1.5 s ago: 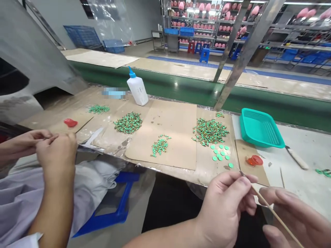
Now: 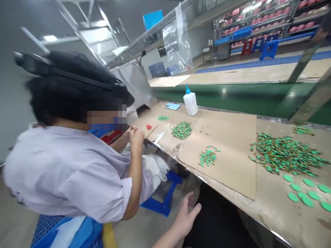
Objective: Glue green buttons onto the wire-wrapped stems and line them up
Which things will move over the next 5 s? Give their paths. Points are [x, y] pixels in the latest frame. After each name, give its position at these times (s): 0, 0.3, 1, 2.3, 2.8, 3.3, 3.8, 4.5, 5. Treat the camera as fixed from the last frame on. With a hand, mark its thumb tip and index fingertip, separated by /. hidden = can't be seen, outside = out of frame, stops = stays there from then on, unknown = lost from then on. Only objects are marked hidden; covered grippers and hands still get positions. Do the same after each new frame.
green button: [330, 212] [330, 212] [330, 212] outside outside outside outside outside outside

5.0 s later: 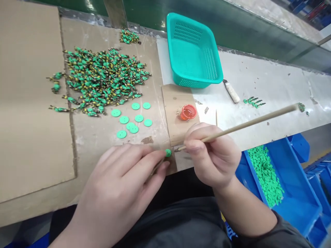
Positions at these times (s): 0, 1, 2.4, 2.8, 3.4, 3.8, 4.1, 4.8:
long wooden glue applicator: [237, 128] [216, 133] [220, 77] [273, 71] [215, 160] [201, 159] [204, 156] [209, 152]
green button: [168, 153] [161, 158] hidden [169, 148] [159, 156] [157, 159] stops
left hand: [160, 165]/[166, 157] [161, 170]/[169, 164] unknown
right hand: [183, 146]/[186, 151] [171, 151]/[174, 153] [196, 91]/[201, 112] [216, 95]/[207, 107] [173, 158]/[175, 159] [172, 158]/[170, 166] [169, 159]/[170, 163] [180, 153]/[176, 160]

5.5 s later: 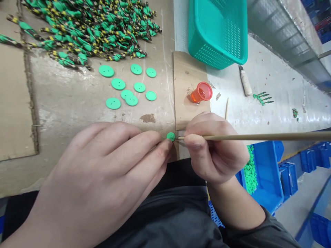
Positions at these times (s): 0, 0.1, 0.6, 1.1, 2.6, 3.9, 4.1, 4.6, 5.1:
long wooden glue applicator: hidden hidden hidden hidden [322, 29] hidden hidden hidden [262, 122]
left hand: [161, 154]/[161, 156] [160, 155]/[162, 156] [161, 157]/[169, 152] stops
right hand: [188, 138]/[185, 151] [188, 139]/[184, 151] [192, 135]/[187, 148] [198, 137]/[193, 144] [246, 56]/[231, 79] [183, 137]/[184, 148] [191, 135]/[187, 144] [185, 136]/[185, 150] [186, 134]/[186, 147]

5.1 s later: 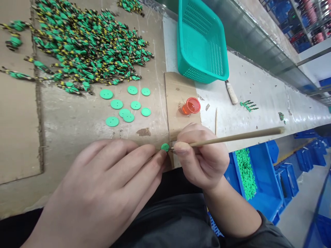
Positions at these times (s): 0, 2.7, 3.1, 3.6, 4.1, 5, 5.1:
long wooden glue applicator: [228, 138] [231, 112] stops
short pointed wooden stick: [216, 121] [246, 130] [230, 132] [232, 131] [234, 130] [219, 141] [212, 136]
small green, yellow and black stem: hidden hidden [161, 148] [157, 149] [158, 148] [168, 149] [169, 147]
right hand: [176, 147]/[177, 158] [232, 136]/[235, 133] [216, 135]/[221, 135] [217, 136]/[222, 136] [219, 137]/[223, 136] [207, 146]/[217, 153] [198, 145]/[214, 149]

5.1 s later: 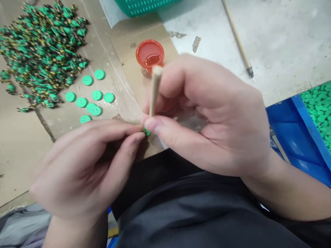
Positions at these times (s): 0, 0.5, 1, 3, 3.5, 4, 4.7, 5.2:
short pointed wooden stick: [154, 96] hidden [145, 105] hidden [113, 109] hidden [178, 88] [130, 90]

